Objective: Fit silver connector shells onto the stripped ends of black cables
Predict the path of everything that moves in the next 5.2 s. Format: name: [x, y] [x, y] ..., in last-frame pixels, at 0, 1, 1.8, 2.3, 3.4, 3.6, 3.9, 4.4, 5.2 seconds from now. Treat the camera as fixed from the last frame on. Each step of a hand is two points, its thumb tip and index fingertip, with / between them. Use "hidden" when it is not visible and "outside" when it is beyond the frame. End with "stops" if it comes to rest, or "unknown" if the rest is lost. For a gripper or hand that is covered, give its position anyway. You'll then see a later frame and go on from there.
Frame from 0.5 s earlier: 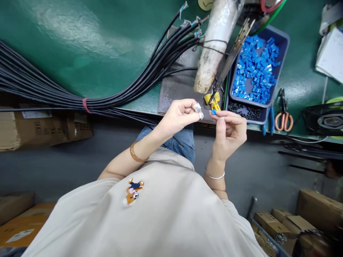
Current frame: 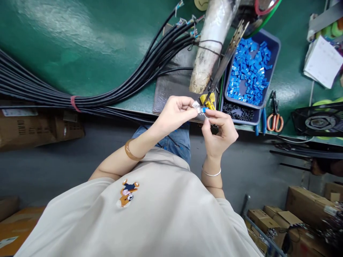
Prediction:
left hand: [200, 112]/[197, 116] [199, 107]/[198, 109] [200, 110]/[195, 111] [198, 110]/[195, 112] [198, 111]/[199, 110] [198, 111]/[200, 112] stops
right hand: [205, 120]/[206, 122] [207, 113]/[207, 115] [207, 113]/[207, 116] [206, 115]/[206, 119] [206, 116]/[207, 119] [206, 116]/[208, 117] [202, 119]/[202, 119] [206, 114]/[206, 115] [207, 114]/[206, 117]

